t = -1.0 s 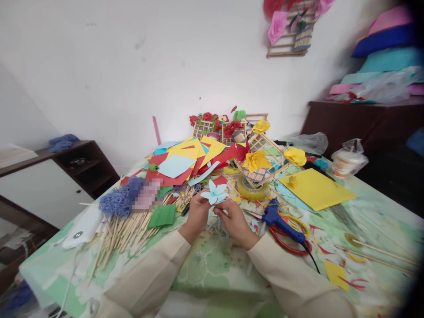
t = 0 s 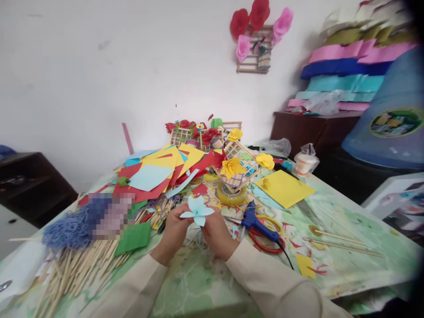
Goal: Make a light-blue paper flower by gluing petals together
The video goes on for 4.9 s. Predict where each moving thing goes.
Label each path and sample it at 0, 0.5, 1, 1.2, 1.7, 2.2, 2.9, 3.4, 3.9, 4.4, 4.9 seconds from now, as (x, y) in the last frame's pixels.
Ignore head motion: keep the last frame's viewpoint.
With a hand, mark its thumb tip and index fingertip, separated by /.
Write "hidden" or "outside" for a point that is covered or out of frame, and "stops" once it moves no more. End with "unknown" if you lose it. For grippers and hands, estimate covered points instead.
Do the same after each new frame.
light-blue paper flower: (197, 212) (200, 218) (199, 215) (193, 208) (197, 211) (196, 211) (203, 219) (205, 221) (193, 213) (180, 197) (186, 199)
left hand: (197, 216)/(195, 217) (200, 220)/(197, 218) (201, 221)/(198, 218) (196, 213)/(195, 211) (200, 217)/(199, 216) (200, 218)/(199, 216) (203, 225)/(200, 226) (204, 225)/(198, 230) (196, 215)/(193, 213) (188, 204)/(184, 206) (190, 206)/(186, 206)
right hand: (197, 221)/(186, 224) (203, 222)/(195, 222) (203, 220)/(195, 220) (207, 218)/(205, 207) (203, 218)/(199, 219) (201, 219)/(200, 219) (206, 206)/(209, 213) (207, 206)/(209, 213) (203, 210)/(202, 211) (197, 219)/(194, 214) (194, 226)/(197, 232)

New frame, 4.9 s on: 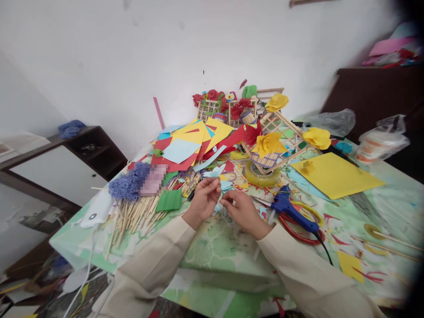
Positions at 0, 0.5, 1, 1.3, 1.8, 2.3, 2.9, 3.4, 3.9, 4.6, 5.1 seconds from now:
light-blue paper flower: (215, 174) (219, 177) (220, 182) (224, 188) (231, 197) (230, 195) (232, 199) (232, 195) (232, 199) (233, 202) (220, 186)
left hand: (219, 181)/(215, 180) (221, 181)/(218, 186) (223, 186)/(220, 182) (226, 192)/(223, 192) (232, 200)/(230, 200) (230, 196)/(229, 198) (233, 200)/(230, 202) (233, 196)/(231, 199) (234, 201)/(234, 200) (235, 205)/(233, 205) (224, 189)/(220, 188)
right hand: (222, 201)/(224, 206) (219, 205)/(221, 212) (223, 201)/(220, 205) (224, 198)/(220, 201) (251, 181)/(242, 184) (240, 185)/(240, 194) (236, 191)/(235, 196) (238, 188)/(237, 191) (237, 188)/(237, 193) (238, 185)/(239, 189) (224, 197)/(223, 194)

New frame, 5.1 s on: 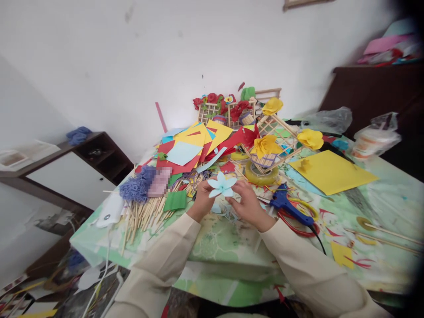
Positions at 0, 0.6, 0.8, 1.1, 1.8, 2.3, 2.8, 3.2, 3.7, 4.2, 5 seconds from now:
light-blue paper flower: (222, 186) (228, 199) (228, 198) (222, 190) (257, 157) (227, 159) (205, 167) (192, 164) (190, 165) (191, 165) (197, 171)
left hand: (226, 188)/(222, 188) (231, 203)/(228, 201) (229, 200)/(226, 200) (226, 191)/(223, 191) (199, 168)/(199, 175) (202, 171)/(203, 178) (204, 173)/(205, 176) (192, 168)/(191, 173) (191, 169)/(191, 172) (191, 169)/(192, 173) (196, 175)/(197, 176)
right hand: (226, 196)/(225, 194) (230, 195)/(226, 200) (229, 197)/(226, 202) (225, 199)/(223, 205) (246, 180)/(244, 185) (219, 185)/(219, 195) (203, 193)/(202, 196) (219, 210)/(219, 208) (226, 185)/(229, 181) (233, 189)/(236, 188) (218, 192)/(218, 194)

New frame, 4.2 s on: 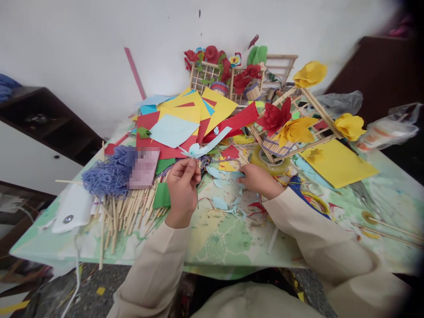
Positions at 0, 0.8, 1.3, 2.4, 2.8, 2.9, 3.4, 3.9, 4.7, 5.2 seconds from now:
light-blue paper flower: (195, 152) (202, 161) (196, 155) (206, 164) (205, 162) (206, 161) (213, 162) (214, 165) (213, 175) (213, 174)
light-blue paper petal: (234, 175) (221, 174) (223, 177) (257, 146) (239, 170) (246, 175) (233, 175) (230, 174) (247, 174) (241, 177)
left hand: (195, 159)/(196, 163) (202, 167)/(201, 168) (200, 163)/(198, 165) (207, 169)/(204, 168) (211, 170)/(206, 169) (213, 170)/(207, 170) (219, 175)/(212, 174) (218, 176)/(214, 174) (219, 179)/(214, 179) (218, 179)/(214, 182)
right hand: (239, 179)/(241, 178) (223, 184)/(223, 186) (227, 178)/(226, 173) (261, 145)/(261, 142) (234, 170)/(235, 173) (228, 175)/(227, 177) (223, 174)/(221, 179) (226, 174)/(221, 180) (233, 175)/(229, 182) (236, 173)/(233, 180)

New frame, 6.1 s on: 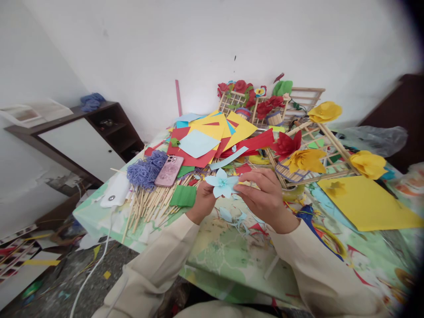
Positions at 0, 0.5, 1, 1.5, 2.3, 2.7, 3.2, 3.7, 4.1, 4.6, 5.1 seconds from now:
light-blue paper flower: (222, 184) (217, 188) (222, 181) (227, 175) (224, 172) (225, 176) (228, 176) (233, 178) (248, 186) stops
light-blue paper petal: (240, 186) (242, 185) (243, 179) (254, 193) stops
blue hot glue gun: (307, 216) (307, 216) (307, 216) (307, 216) (307, 216) (304, 226) (305, 226) (321, 221) (310, 214) (294, 212) (288, 211)
right hand: (240, 187)/(235, 190) (241, 188)/(236, 192) (251, 179)/(241, 186) (263, 193)/(252, 196) (251, 206)/(248, 194) (303, 236)/(310, 221) (306, 239)/(312, 225) (310, 235)/(316, 223) (282, 234)/(281, 226) (274, 236)/(272, 236) (272, 230)/(270, 233)

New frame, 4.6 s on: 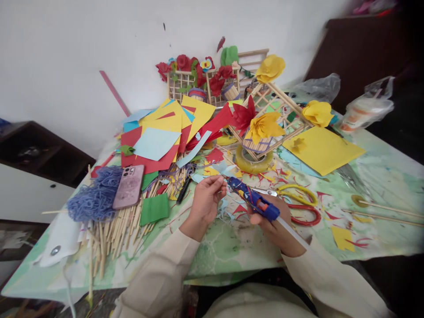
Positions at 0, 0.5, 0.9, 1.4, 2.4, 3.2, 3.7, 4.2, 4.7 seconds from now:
light-blue paper flower: (217, 173) (217, 171) (217, 171) (215, 171) (208, 171) (209, 168) (189, 161) stops
blue hot glue gun: (254, 199) (252, 196) (251, 196) (250, 195) (292, 195) stops
left hand: (227, 178)/(222, 180) (227, 178)/(223, 179) (226, 178)/(223, 179) (224, 177)/(220, 178) (216, 178)/(216, 178) (212, 178)/(210, 178) (196, 169)/(196, 169) (198, 170)/(197, 170) (200, 170)/(199, 170)
right hand: (250, 221)/(252, 216) (248, 214)/(250, 213) (245, 213)/(253, 212) (243, 211)/(255, 211) (241, 176)/(238, 163) (231, 165)/(230, 152) (225, 194)/(218, 192) (222, 189)/(217, 186) (221, 181)/(222, 178)

